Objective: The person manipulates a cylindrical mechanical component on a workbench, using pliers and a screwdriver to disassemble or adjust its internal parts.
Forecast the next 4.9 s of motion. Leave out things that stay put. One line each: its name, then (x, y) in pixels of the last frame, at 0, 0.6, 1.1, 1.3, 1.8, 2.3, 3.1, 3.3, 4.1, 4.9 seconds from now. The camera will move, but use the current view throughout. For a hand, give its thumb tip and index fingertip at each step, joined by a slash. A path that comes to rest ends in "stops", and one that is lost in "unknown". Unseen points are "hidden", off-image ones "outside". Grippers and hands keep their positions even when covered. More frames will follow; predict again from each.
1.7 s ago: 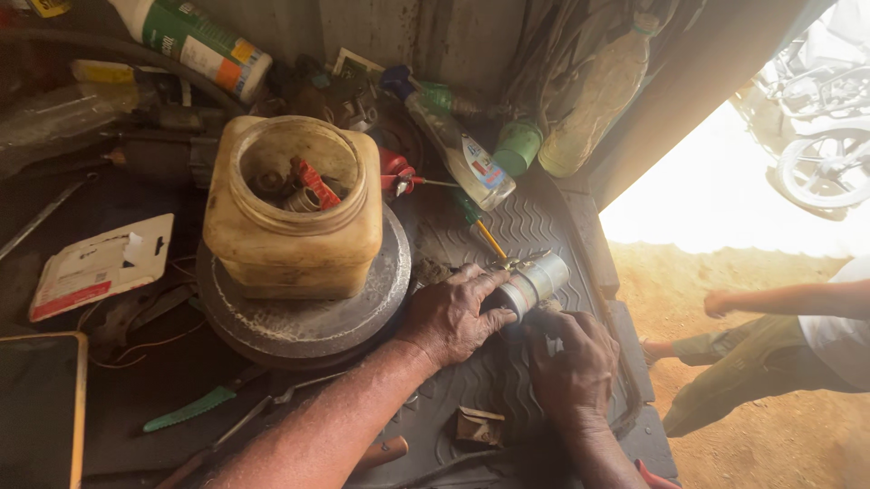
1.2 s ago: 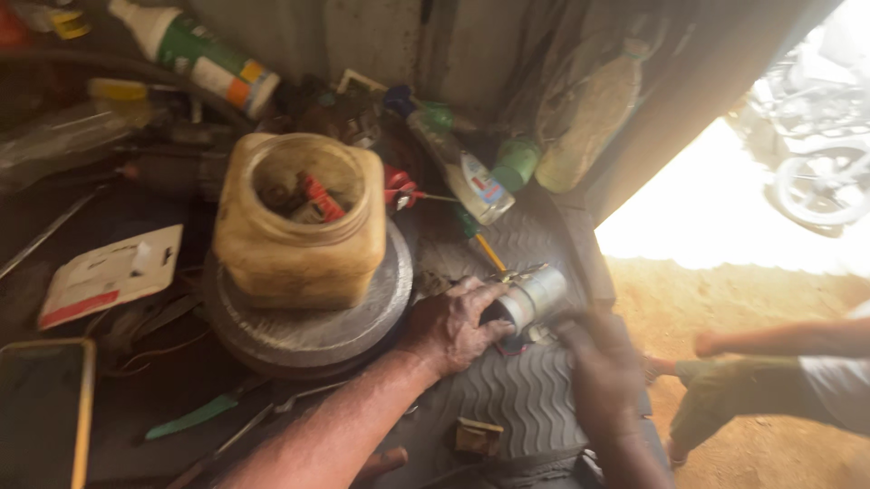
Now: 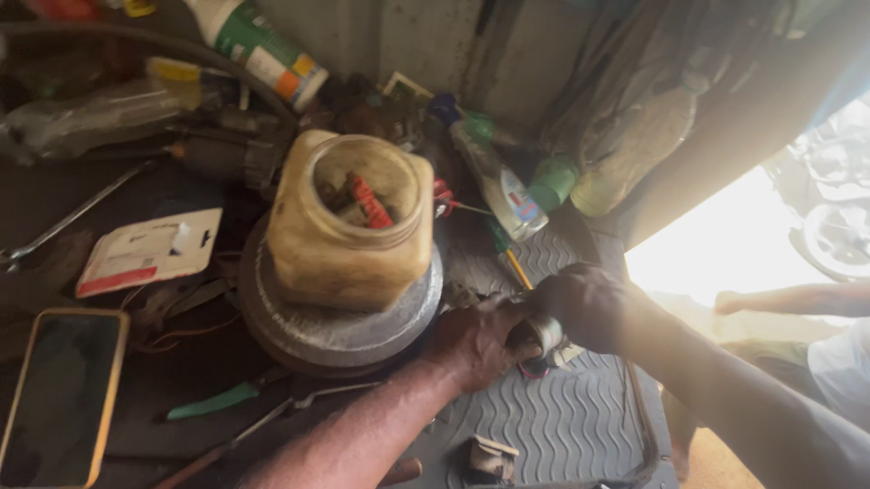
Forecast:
silver cylindrical ignition coil: (538, 334) (554, 319) (553, 326) (575, 322) (537, 356) (558, 369) (569, 385) (567, 380) (550, 373) (556, 378)
left hand: (536, 351)/(534, 306) (537, 348)/(531, 300) (537, 341)/(530, 296) (532, 308)/(503, 250) (548, 416)/(519, 315) (563, 416)/(536, 331) (573, 451)/(548, 354) (570, 448)/(542, 356) (560, 438)/(532, 348) (563, 440)/(536, 349)
right hand: (557, 305)/(535, 297) (622, 290)/(617, 278) (580, 305)/(556, 298) (612, 318)/(600, 303) (551, 357)/(549, 358) (597, 398)/(586, 400) (626, 384)/(613, 354) (611, 393)/(585, 352) (585, 386)/(577, 369) (604, 463)/(591, 463)

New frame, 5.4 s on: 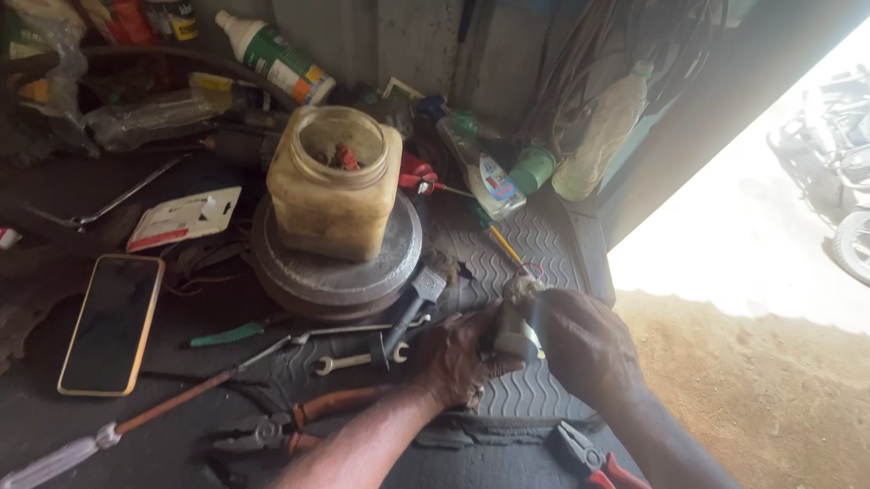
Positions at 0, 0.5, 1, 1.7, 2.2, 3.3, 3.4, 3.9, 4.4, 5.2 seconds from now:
red-handled pliers: (598, 465) (598, 465) (599, 464) (596, 402) (584, 374) (580, 336) (580, 337) (580, 335) (581, 336) (587, 379)
left hand: (527, 370)/(512, 306) (522, 370)/(497, 297) (517, 345)/(505, 270) (529, 351)/(536, 292) (536, 342)/(540, 283) (535, 345)/(538, 288) (535, 345)/(538, 288) (536, 347)/(539, 285) (535, 344)/(538, 285) (499, 280)/(495, 250)
right hand: (550, 325)/(533, 308) (551, 335)/(560, 324) (595, 463)/(615, 450) (606, 443)/(593, 413) (619, 403)/(606, 404) (607, 353)/(602, 380) (613, 357)/(604, 380) (628, 381)/(593, 367) (613, 344)/(609, 371) (595, 418)/(590, 400)

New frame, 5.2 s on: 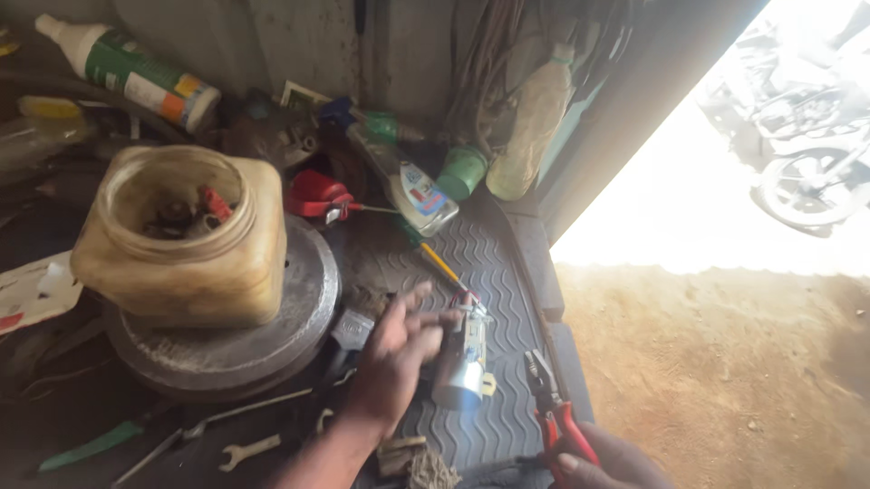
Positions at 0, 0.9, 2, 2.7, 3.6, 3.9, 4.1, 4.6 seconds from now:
red-handled pliers: (552, 405) (518, 413) (496, 393) (496, 394) (494, 391) (521, 413) (516, 424) (485, 453)
left hand: (437, 330)/(433, 285) (477, 335)/(474, 310) (472, 331)/(471, 322) (474, 332)/(473, 323) (471, 333)/(466, 325) (460, 324)/(461, 314) (457, 328)/(466, 314) (470, 379)/(482, 351)
right hand: (563, 449)/(558, 421) (543, 455)/(496, 428) (528, 430)/(491, 398) (514, 448)/(485, 402) (503, 454)/(480, 407) (526, 466)/(502, 422) outside/(497, 451) outside/(478, 486)

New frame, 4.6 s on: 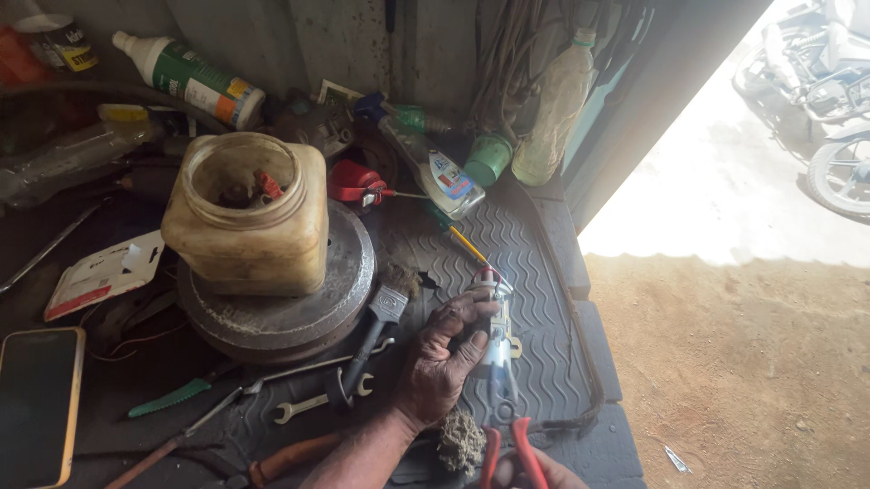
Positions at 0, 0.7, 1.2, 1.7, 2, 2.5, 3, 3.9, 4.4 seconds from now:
red-handled pliers: (506, 421) (495, 394) (496, 393) (500, 398) (501, 397) (508, 396) (509, 411) (551, 372) (539, 368)
left hand: (487, 337)/(498, 311) (488, 338)/(495, 311) (490, 338)/(496, 313) (505, 359)/(496, 311) (516, 369)/(497, 310) (513, 364)/(497, 308) (511, 368)/(492, 298) (493, 334)/(478, 288) (489, 355)/(471, 291)
right hand: (516, 477)/(500, 452) (506, 455)/(475, 425) (513, 454)/(479, 416) (516, 451)/(487, 428) (502, 435)/(487, 413) (514, 437)/(501, 412) (535, 448)/(507, 424) (562, 441)/(567, 419) (456, 453)/(445, 438)

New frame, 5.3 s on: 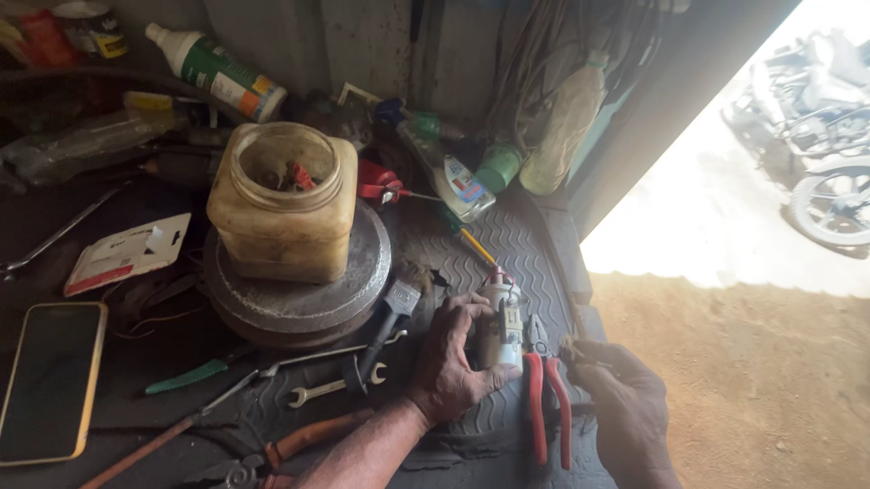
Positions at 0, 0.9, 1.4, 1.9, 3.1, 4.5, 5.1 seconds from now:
folded brown sandpaper piece: (574, 352) hidden hidden (561, 443) hidden hidden hidden
left hand: (516, 371)/(490, 315) (502, 347)/(491, 313) (500, 349)/(492, 315) (512, 370)/(494, 309) (517, 368)/(499, 309) (513, 361)/(495, 304) (513, 361)/(497, 306)
right hand: (586, 364)/(577, 343) outside outside/(501, 486) (562, 456)/(558, 434) (536, 310)/(533, 307) (556, 319)/(545, 308) (558, 315)/(548, 307)

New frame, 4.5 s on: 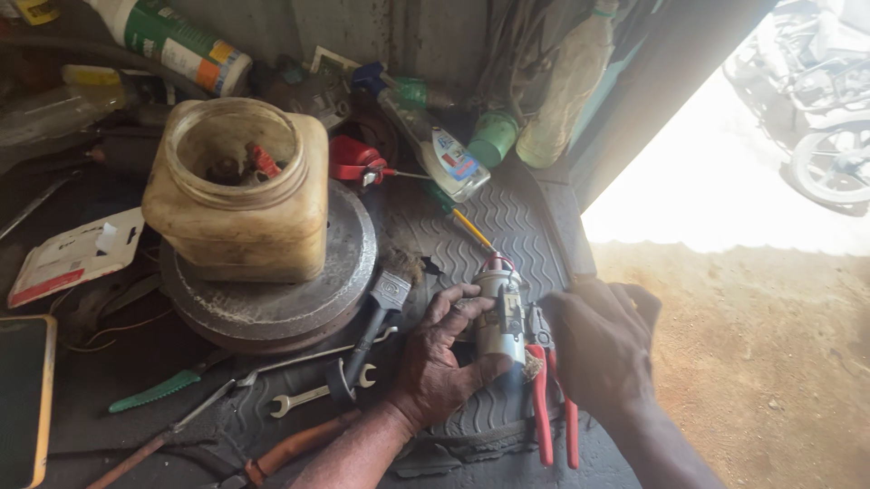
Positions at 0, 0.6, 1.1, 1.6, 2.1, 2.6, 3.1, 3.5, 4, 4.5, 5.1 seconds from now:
right hand: (558, 321)/(547, 309) (561, 315)/(550, 306) (565, 312)/(548, 303) (561, 315)/(544, 302) (557, 329)/(544, 317) (552, 335)/(535, 323) (547, 318)/(532, 308) (553, 309)/(539, 301) (548, 309)/(537, 304) (545, 312)/(533, 302) (554, 331)/(545, 327)

